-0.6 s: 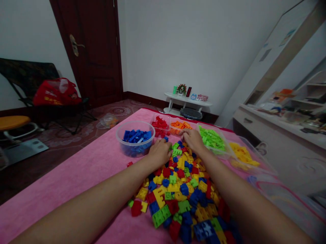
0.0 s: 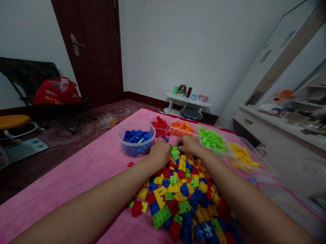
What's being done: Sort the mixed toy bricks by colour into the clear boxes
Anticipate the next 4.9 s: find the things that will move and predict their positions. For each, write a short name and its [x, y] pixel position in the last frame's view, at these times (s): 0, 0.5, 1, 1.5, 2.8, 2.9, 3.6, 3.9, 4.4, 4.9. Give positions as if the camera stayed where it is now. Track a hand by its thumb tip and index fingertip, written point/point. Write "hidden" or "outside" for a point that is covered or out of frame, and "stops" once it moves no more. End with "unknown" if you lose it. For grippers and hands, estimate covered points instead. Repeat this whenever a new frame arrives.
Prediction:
small blue brick: [166, 140] [166, 138] [150, 122] hidden hidden hidden hidden hidden hidden hidden
handful of green bricks: [175, 152] [175, 152] [175, 152] [174, 153] [182, 161] [183, 157] [198, 152] [202, 148] [199, 147] [196, 148]
left hand: [169, 150]/[169, 151] [168, 150]/[169, 148] [169, 150]/[169, 150] [172, 155]/[172, 149] [168, 157]/[175, 156] [171, 154]/[175, 153] [192, 147]/[197, 136] [178, 148]/[183, 140] [181, 143]/[183, 140] [187, 149]/[193, 142]
right hand: [180, 147]/[176, 146] [166, 140]/[168, 138] [156, 121]/[159, 119] [179, 158]/[172, 148] [179, 162]/[176, 158] [180, 158]/[178, 154] [193, 137]/[183, 141] [198, 137]/[195, 137] [198, 139]/[195, 139] [188, 140]/[188, 140]

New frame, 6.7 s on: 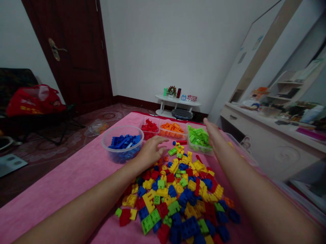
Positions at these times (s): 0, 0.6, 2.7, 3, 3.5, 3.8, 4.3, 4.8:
pile of mixed toy bricks: [174, 193] [174, 193] [168, 179] [165, 185] [162, 180] [170, 184] [169, 184] [163, 184]
dark blue brick: hidden hidden hidden hidden outside outside [225, 238] hidden
left hand: [164, 148]/[169, 141] [162, 156]/[166, 156] outside/[229, 219] outside [194, 197]/[193, 186] [179, 173]/[180, 160] [177, 166]/[178, 157] [174, 150]/[174, 144]
right hand: [202, 119]/[202, 121] [175, 148]/[172, 141] [203, 128]/[203, 126] [202, 144]/[201, 141] [197, 157]/[194, 155] [203, 166]/[199, 155] [210, 227]/[219, 192] [185, 167]/[183, 163]

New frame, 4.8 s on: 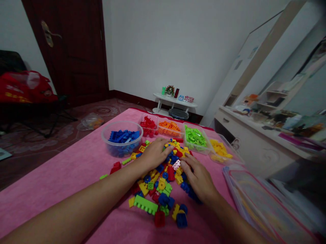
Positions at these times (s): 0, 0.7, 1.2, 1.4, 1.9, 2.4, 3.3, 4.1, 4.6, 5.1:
handful of red bricks: hidden hidden [182, 136] [180, 147] [180, 148] [172, 147] [167, 143] hidden hidden hidden
left hand: [173, 147]/[172, 141] [174, 158]/[177, 156] [171, 175]/[175, 172] [169, 170]/[172, 169] [170, 142]/[172, 140] [170, 151]/[173, 149] [167, 135]/[174, 140] unknown
right hand: [182, 162]/[179, 159] [178, 140]/[177, 140] [179, 140]/[181, 139] [179, 150]/[180, 147] [182, 154]/[181, 151] [176, 151]/[178, 153] [172, 134]/[172, 131] [197, 122]/[193, 124] [189, 125]/[186, 127] [187, 126]/[185, 130]

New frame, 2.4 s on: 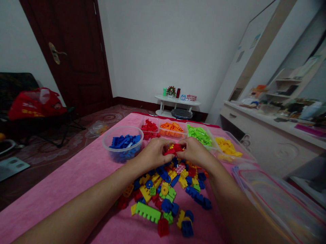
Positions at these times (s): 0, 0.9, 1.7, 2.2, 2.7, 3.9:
handful of red bricks: [173, 149] [166, 145] hidden hidden hidden hidden
left hand: [171, 154]/[175, 151] [166, 137]/[175, 142] unknown
right hand: [178, 154]/[180, 155] [170, 136]/[170, 132] [195, 121]/[191, 123] [187, 125]/[185, 128] [185, 127]/[183, 130] [185, 151]/[182, 146]

